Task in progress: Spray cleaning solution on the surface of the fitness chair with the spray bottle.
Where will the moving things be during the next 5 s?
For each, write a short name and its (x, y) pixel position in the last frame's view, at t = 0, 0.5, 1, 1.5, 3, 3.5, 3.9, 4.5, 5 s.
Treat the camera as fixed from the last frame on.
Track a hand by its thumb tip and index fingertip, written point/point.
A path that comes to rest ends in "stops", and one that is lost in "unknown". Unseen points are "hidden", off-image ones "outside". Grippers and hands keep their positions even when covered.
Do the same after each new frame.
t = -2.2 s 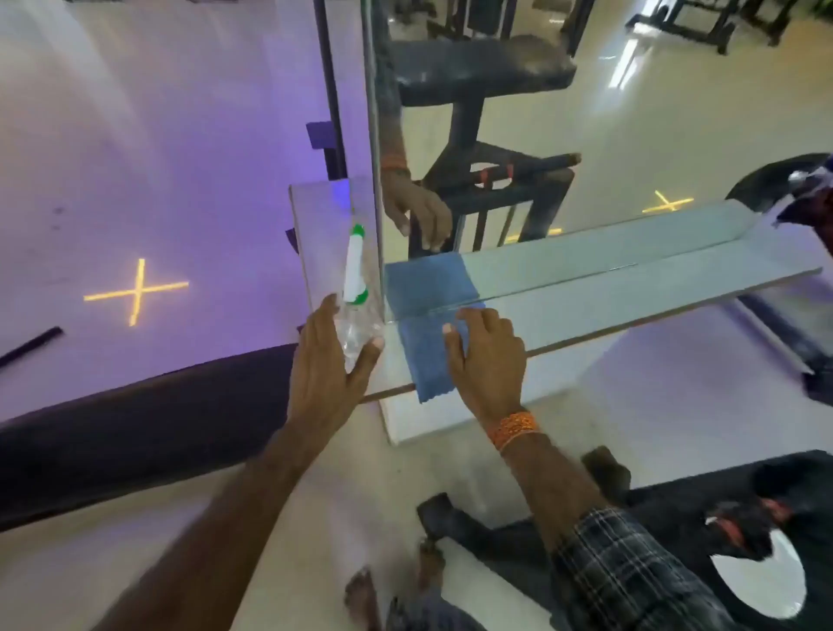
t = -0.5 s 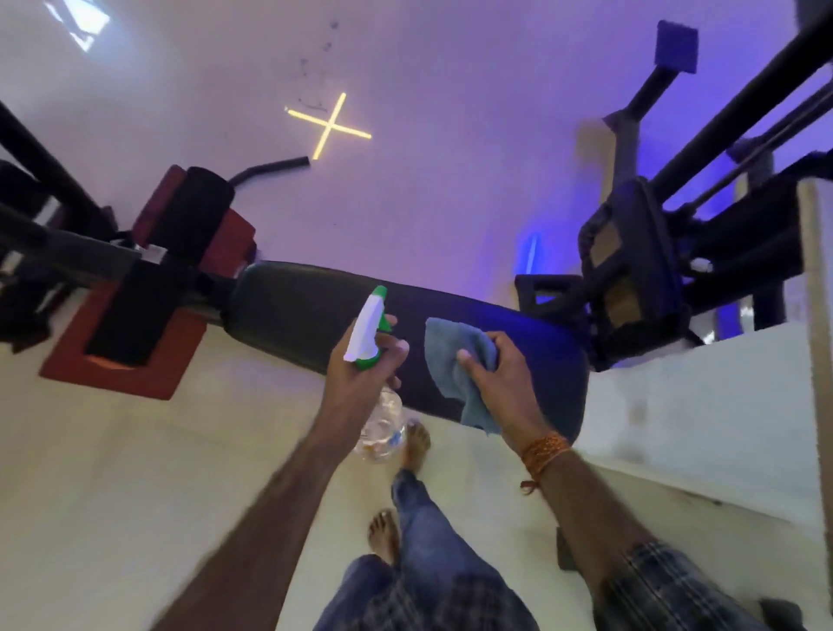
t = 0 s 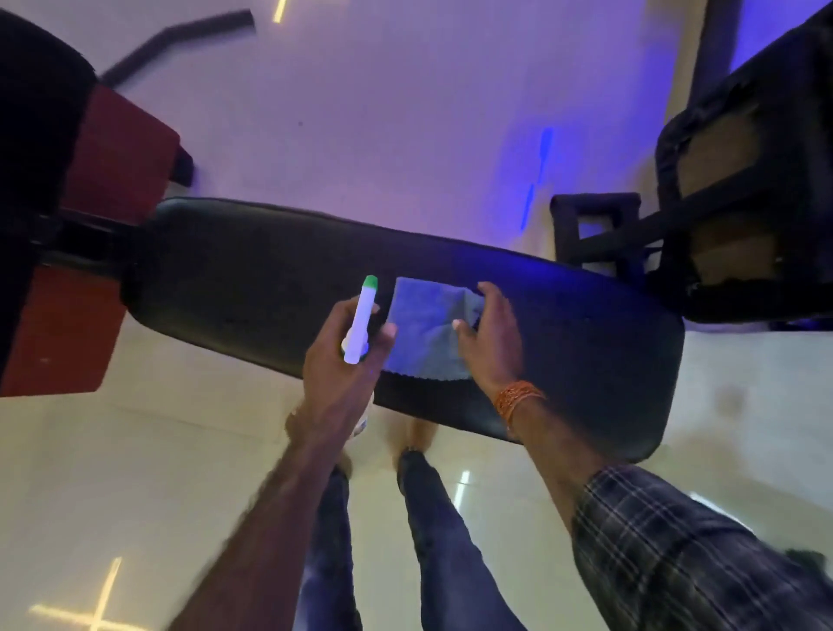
clear spray bottle with white and green trigger: (355, 354) (322, 352) (169, 320) (119, 324) (226, 393) (280, 416) (323, 330) (293, 390) (359, 305)
blue rag: (432, 329) (456, 320) (456, 320) (456, 320) (456, 320) (456, 320) (456, 320) (456, 320) (430, 330)
left hand: (391, 321)/(377, 304) (348, 327)/(339, 314) (182, 287)/(182, 300) (130, 283)/(129, 301) (243, 356)/(239, 375) (298, 388)/(292, 398) (343, 310)/(331, 314) (320, 374)/(312, 372) (386, 286)/(380, 263)
right hand: (459, 324)/(476, 292) (367, 314)/(372, 272) (227, 271)/(232, 235) (205, 278)/(203, 231) (328, 346)/(324, 293) (351, 365)/(349, 309) (369, 360)/(383, 299) (364, 376)/(378, 318) (454, 317)/(476, 322)

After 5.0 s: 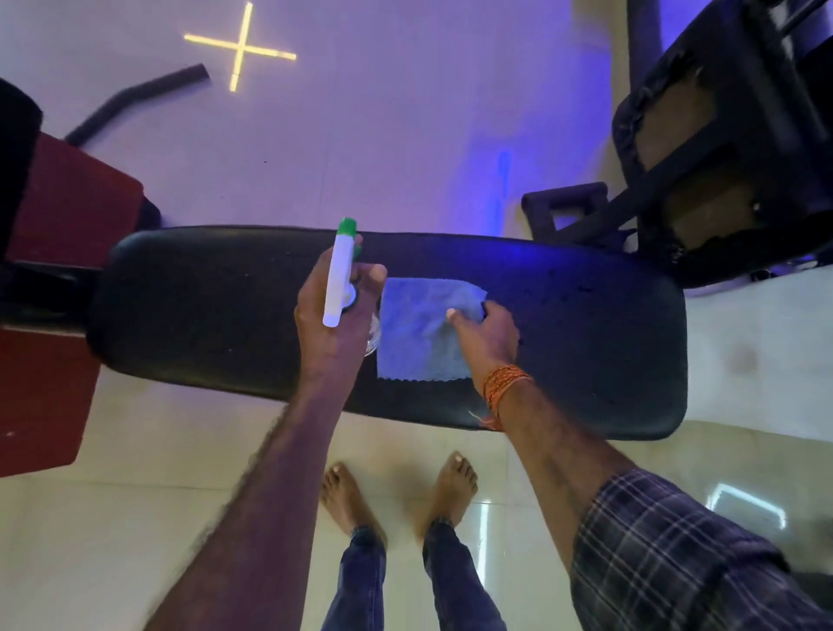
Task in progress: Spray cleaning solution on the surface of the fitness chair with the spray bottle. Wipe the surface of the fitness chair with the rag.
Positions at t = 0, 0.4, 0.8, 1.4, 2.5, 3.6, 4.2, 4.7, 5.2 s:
clear spray bottle with white and green trigger: (349, 297) (434, 297) stops
blue rag: (427, 329) (544, 335) (497, 371) (279, 384) (166, 289) (148, 278) (151, 307) (141, 317) (187, 344)
left hand: (375, 270)/(365, 245) (476, 277)/(456, 254) (422, 334)/(372, 317) (224, 382)/(241, 369) (191, 262)/(158, 230) (140, 242)/(128, 227) (159, 278)/(126, 249) (128, 290)/(95, 275) (189, 317)/(148, 306)
right hand: (450, 308)/(473, 312) (556, 325)/(564, 304) (511, 360)/(512, 340) (292, 349)/(287, 344) (217, 273)/(207, 238) (188, 270)/(194, 235) (167, 276)/(177, 242) (183, 286)/(177, 253) (193, 290)/(184, 258)

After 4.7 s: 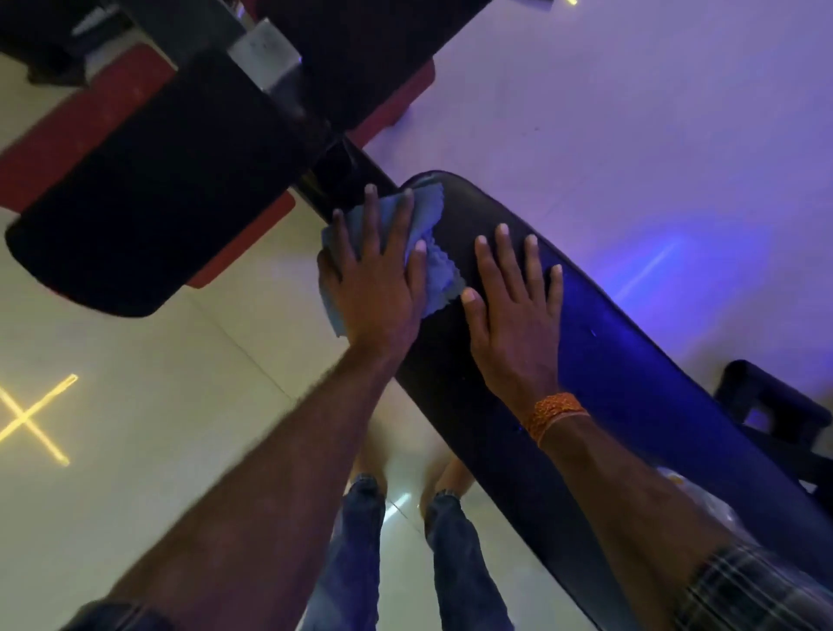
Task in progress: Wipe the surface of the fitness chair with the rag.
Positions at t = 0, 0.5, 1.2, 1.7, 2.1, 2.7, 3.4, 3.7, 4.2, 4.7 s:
blue rag: (387, 258) (408, 323) (466, 281) (504, 280) (517, 294) (526, 321) (474, 363) (464, 391) (493, 454) (515, 425)
left hand: (413, 239)/(393, 197) (444, 313)/(417, 270) (513, 285)/(511, 233) (541, 304)/(560, 262) (547, 328)/(582, 292) (554, 356)/(590, 320) (506, 376)/(526, 331) (497, 399)/(509, 353) (529, 482)/(549, 439) (550, 442)/(578, 402)
right hand: (473, 288)/(486, 240) (483, 302)/(491, 253) (539, 336)/(565, 294) (556, 343)/(587, 313) (562, 359)/(601, 343) (555, 393)/(591, 375) (543, 449)/(571, 410) (549, 490)/(571, 444) (560, 529)/(584, 482) (558, 523)/(583, 488)

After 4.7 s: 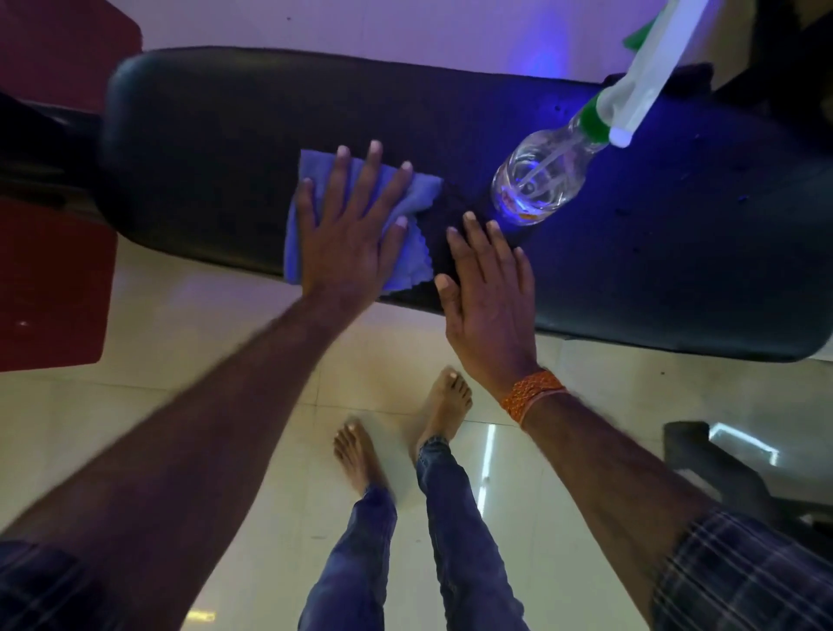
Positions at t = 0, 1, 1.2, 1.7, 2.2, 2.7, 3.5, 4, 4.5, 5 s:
clear spray bottle with white and green trigger: (574, 141) (574, 141) (574, 141) (574, 141) (574, 141) (574, 141) (574, 141) (574, 141) (574, 141) (625, 145)
blue rag: (361, 224) (383, 182) (400, 142) (420, 137) (433, 137) (427, 150) (434, 250) (422, 252) (405, 201) (393, 192)
left hand: (396, 212)/(393, 161) (423, 200)/(441, 148) (435, 161)/(460, 111) (450, 161)/(484, 121) (470, 154)/(501, 113) (466, 155)/(479, 102) (477, 229)/(442, 186) (466, 242)/(445, 191) (459, 202)/(440, 131) (492, 213)/(506, 125)
right hand: (448, 269)/(458, 230) (435, 240)/(462, 211) (424, 229)/(457, 202) (423, 215)/(461, 199) (451, 234)/(484, 218) (481, 259)/(500, 240) (532, 280)/(533, 253) (524, 271)/(530, 244) (515, 229)/(593, 188) (642, 67)/(688, 38)

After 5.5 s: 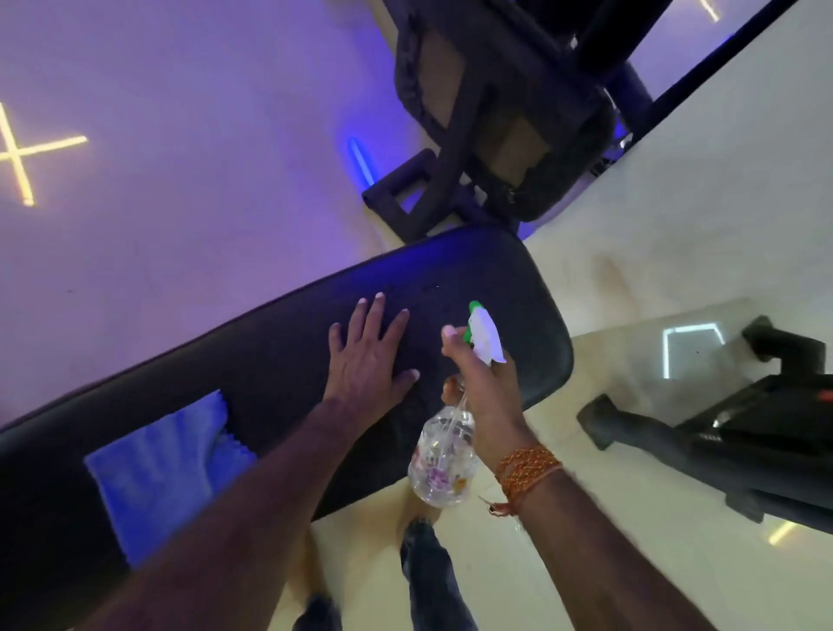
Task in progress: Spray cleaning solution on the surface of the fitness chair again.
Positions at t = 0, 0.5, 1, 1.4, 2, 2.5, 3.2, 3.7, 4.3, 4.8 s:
clear spray bottle with white and green trigger: (458, 414) (539, 408) (542, 485) (490, 553) (416, 469) (444, 554) (383, 484) (195, 450) (143, 471) (152, 481)
blue rag: (163, 475) (163, 475) (163, 475) (163, 475) (163, 475) (163, 475) (183, 471) (127, 514) (101, 613) (235, 564)
left hand: (415, 371)/(401, 305) (470, 366)/(442, 285) (473, 386)/(457, 318) (420, 438)/(414, 365) (328, 463)/(293, 384) (326, 465)/(271, 398) (195, 458)/(148, 418) (54, 538)/(37, 587) outside (156, 567)/(192, 534)
right hand: (445, 329)/(447, 338) (518, 326)/(518, 347) (539, 400)/(535, 409) (485, 467)/(484, 479) (372, 402)/(378, 418) (375, 496)/(389, 511) (307, 446)/(316, 456) (69, 440)/(106, 413) (44, 543)/(85, 456) (236, 514)/(253, 520)

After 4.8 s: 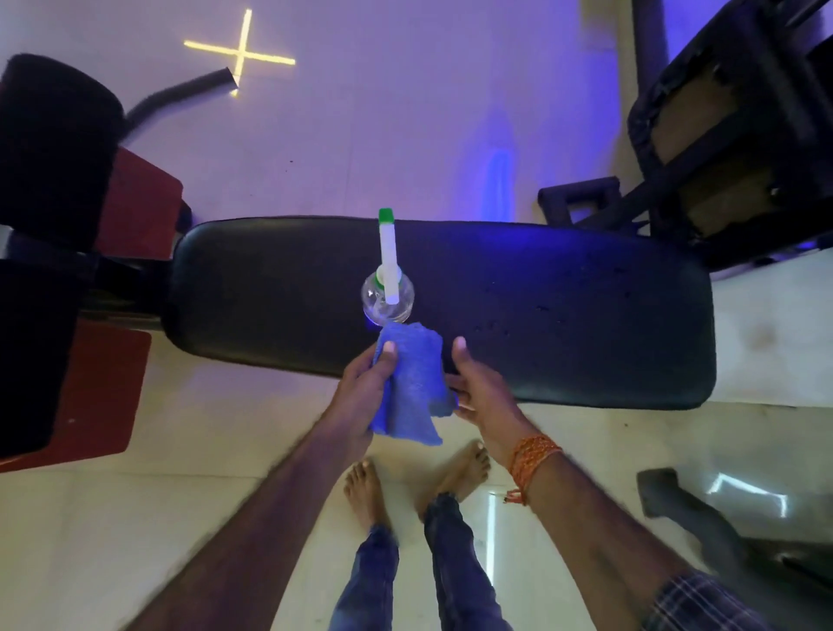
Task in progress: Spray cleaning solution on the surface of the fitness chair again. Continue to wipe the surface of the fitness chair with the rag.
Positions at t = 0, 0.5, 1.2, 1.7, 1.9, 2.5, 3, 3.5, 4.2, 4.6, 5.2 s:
blue rag: (413, 383) (540, 330) (648, 295) (655, 277) (659, 289) (619, 276) (640, 262) (663, 294) (673, 350) (676, 350) (635, 379)
left hand: (393, 343)/(412, 339) (522, 294)/(538, 285) (622, 274)/(621, 237) (639, 304)/(635, 235) (646, 306)/(641, 235) (608, 308)/(606, 227) (594, 311)/(590, 227) (636, 318)/(642, 243) (658, 343)/(674, 276) (652, 352)/(678, 300) (605, 361)/(639, 330)
right hand: (452, 340)/(436, 361) (572, 317)/(581, 302) (630, 280)/(648, 251) (651, 257)/(654, 236) (655, 275)/(659, 247) (618, 260)/(621, 230) (632, 240)/(638, 219) (656, 281)/(668, 253) (684, 340)/(700, 312) (691, 336)/(709, 315) (640, 366)/(670, 350)

